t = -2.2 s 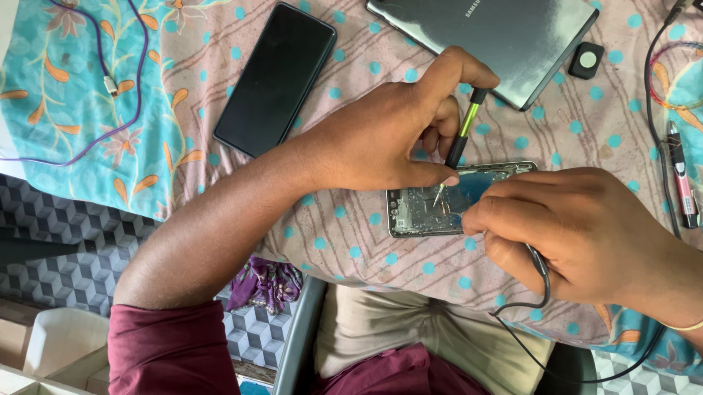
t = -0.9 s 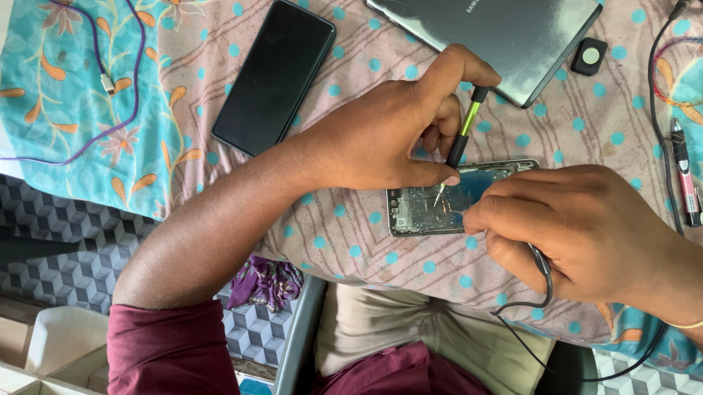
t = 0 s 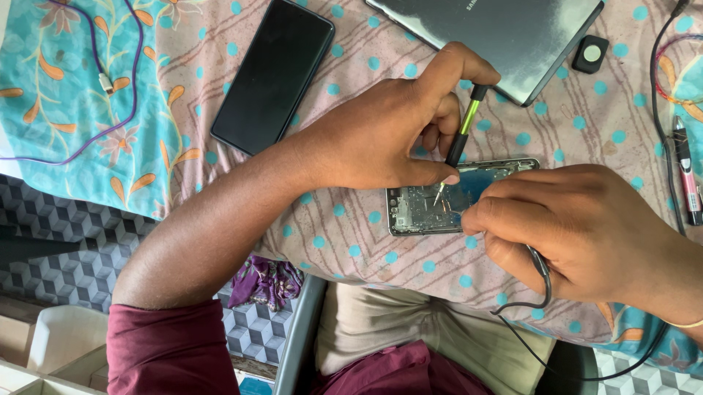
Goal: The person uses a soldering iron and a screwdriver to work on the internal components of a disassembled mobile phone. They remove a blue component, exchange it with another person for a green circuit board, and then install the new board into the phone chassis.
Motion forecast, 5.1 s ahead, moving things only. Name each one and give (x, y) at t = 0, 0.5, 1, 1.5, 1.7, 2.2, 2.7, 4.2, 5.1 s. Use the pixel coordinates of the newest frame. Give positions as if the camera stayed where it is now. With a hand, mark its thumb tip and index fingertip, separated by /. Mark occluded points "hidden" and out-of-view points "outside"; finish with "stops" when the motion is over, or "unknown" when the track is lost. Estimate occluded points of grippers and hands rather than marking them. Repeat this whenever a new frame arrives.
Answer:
corded black soldering iron: (500, 230) (499, 230) (500, 238) (499, 237) (499, 238) (499, 238) (502, 236) (496, 237) (524, 220)
left hand: (449, 174)/(489, 72) (451, 175)/(489, 72) (453, 174)/(495, 70) (464, 178)/(491, 75) (464, 177)/(491, 75) (468, 174)/(490, 70) (464, 171)/(488, 71) stops
right hand: (485, 245)/(481, 225) (483, 244)/(482, 225) (495, 245)/(485, 227) (501, 247)/(490, 228) (499, 248)/(489, 227) (494, 245)/(484, 226) (489, 243)/(485, 228) (500, 246)/(486, 229) (528, 226)/(507, 210)

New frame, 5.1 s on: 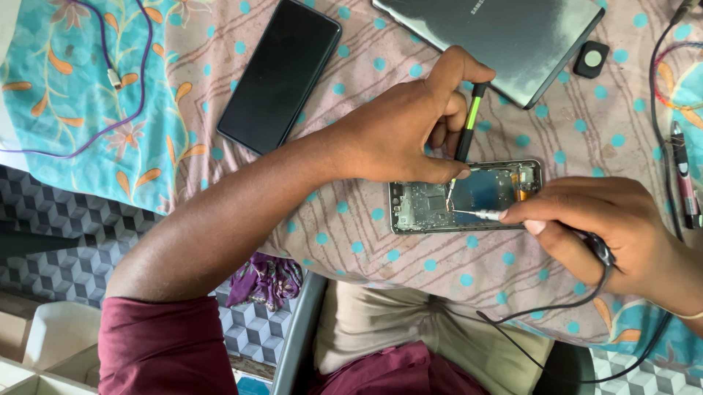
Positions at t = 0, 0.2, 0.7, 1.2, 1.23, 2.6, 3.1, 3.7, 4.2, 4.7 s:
corded black soldering iron: (527, 221) (525, 229) (516, 248) (526, 251) (526, 249) (516, 252) stops
right hand: (531, 227)/(510, 211) (533, 242)/(506, 216) (540, 265)/(495, 232) (531, 263)/(510, 236) (530, 263)/(509, 236) (526, 270)/(501, 239) (520, 268)/(499, 240) stops

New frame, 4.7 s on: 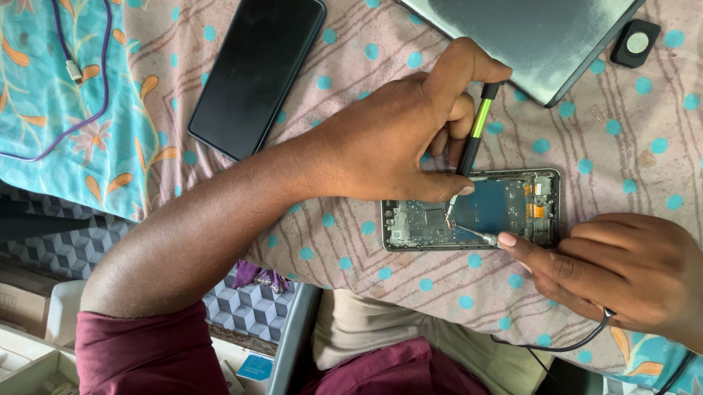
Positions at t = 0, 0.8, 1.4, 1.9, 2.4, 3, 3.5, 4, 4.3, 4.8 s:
corded black soldering iron: (532, 259) (538, 249) (549, 246) (650, 220) (586, 228) (563, 223) (544, 225) (532, 224) stops
left hand: (465, 188)/(503, 67) (466, 184)/(502, 64) (468, 181)/(501, 62) (481, 181)/(509, 57) (474, 182)/(511, 65) (469, 184)/(507, 67) (469, 189)/(512, 69) (471, 188)/(517, 71) stops
right hand: (537, 280)/(509, 246) (534, 263)/(513, 238) (542, 255)/(532, 230) (652, 232)/(630, 208) (618, 242)/(610, 232) (595, 245)/(577, 229) (586, 233)/(571, 216) (567, 242)/(554, 214) (572, 245)/(556, 219) (569, 245)/(555, 221)

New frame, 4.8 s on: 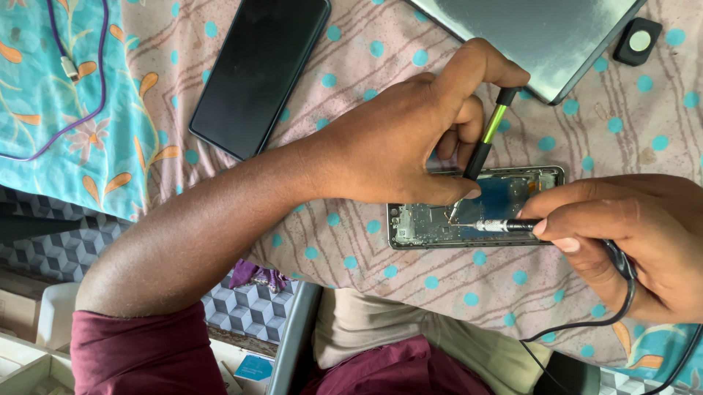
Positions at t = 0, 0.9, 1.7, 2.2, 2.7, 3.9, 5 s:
black and green precision screwdriver: (484, 144) (480, 132) (480, 125) (485, 127) stops
corded black soldering iron: (529, 225) (492, 251) (486, 241) (504, 233) (501, 232) (489, 240) (599, 190)
left hand: (472, 188)/(519, 73) (467, 179)/(504, 59) (467, 170)/(503, 52) (473, 175)/(507, 52) (474, 181)/(514, 52) (474, 181)/(524, 58) (474, 176)/(525, 61)
right hand: (569, 244)/(555, 220) (489, 291)/(480, 256) (485, 244)/(487, 229) (499, 230)/(500, 223) (499, 233)/(507, 226) (478, 248)/(493, 229) (628, 178)/(624, 189)

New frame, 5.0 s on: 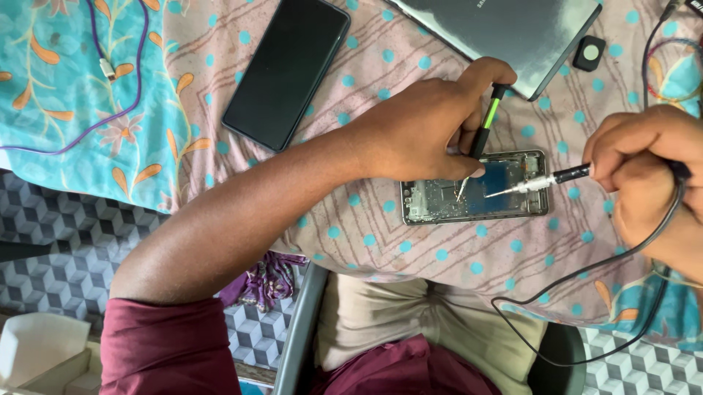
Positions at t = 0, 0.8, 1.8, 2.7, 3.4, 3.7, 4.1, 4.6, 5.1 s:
corded black soldering iron: (574, 172) (528, 201) (530, 197) (527, 199) (495, 221) (480, 219) (499, 211) (509, 209) (508, 213)
left hand: (473, 171)/(510, 75) (475, 170)/(507, 73) (475, 171)/(510, 75) (474, 172)/(509, 77) (471, 171)/(510, 77) (472, 167)/(507, 70) (475, 157)/(499, 61) (481, 171)/(510, 70) (475, 171)/(503, 74)
right hand: (596, 159)/(593, 170) (546, 198)/(548, 202) (557, 187)/(552, 196) (541, 202)/(547, 201) (494, 243)/(501, 229) (475, 208)/(486, 201) (500, 224)/(510, 216) (512, 213)/(521, 214) (512, 221)/(516, 217)

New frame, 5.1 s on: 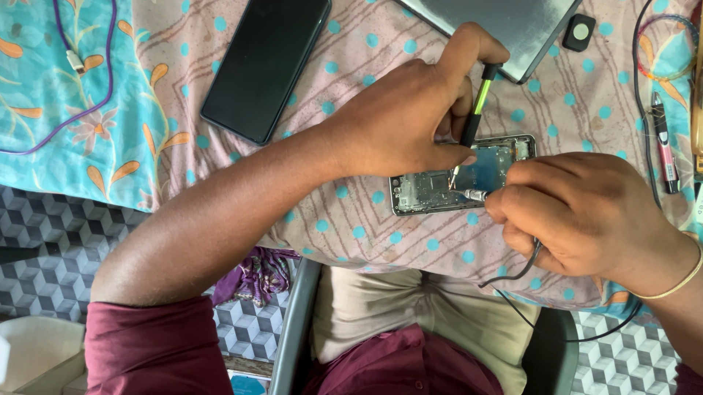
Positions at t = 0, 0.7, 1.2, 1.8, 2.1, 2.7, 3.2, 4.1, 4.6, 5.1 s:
black and green precision screwdriver: (476, 116) (484, 151) (545, 175) (476, 123) (475, 123) (473, 126) (474, 125) (470, 127) stops
corded black soldering iron: (500, 203) (570, 222) (614, 296) (549, 218) (520, 206) (511, 203) (508, 204) (485, 217) stops
left hand: (466, 160)/(494, 57) (474, 165)/(527, 94) (506, 180)/(550, 173) (471, 158)/(495, 54) (468, 162)/(490, 56) (467, 162)/(493, 59) (468, 161)/(495, 57) (462, 163)/(490, 58) stops
right hand: (504, 211)/(509, 207) (579, 243)/(581, 232) (633, 333)/(648, 310) (572, 266)/(561, 230) (519, 221)/(529, 206) (503, 216)/(517, 204) (504, 220)/(517, 205) (471, 235)/(482, 217) stops

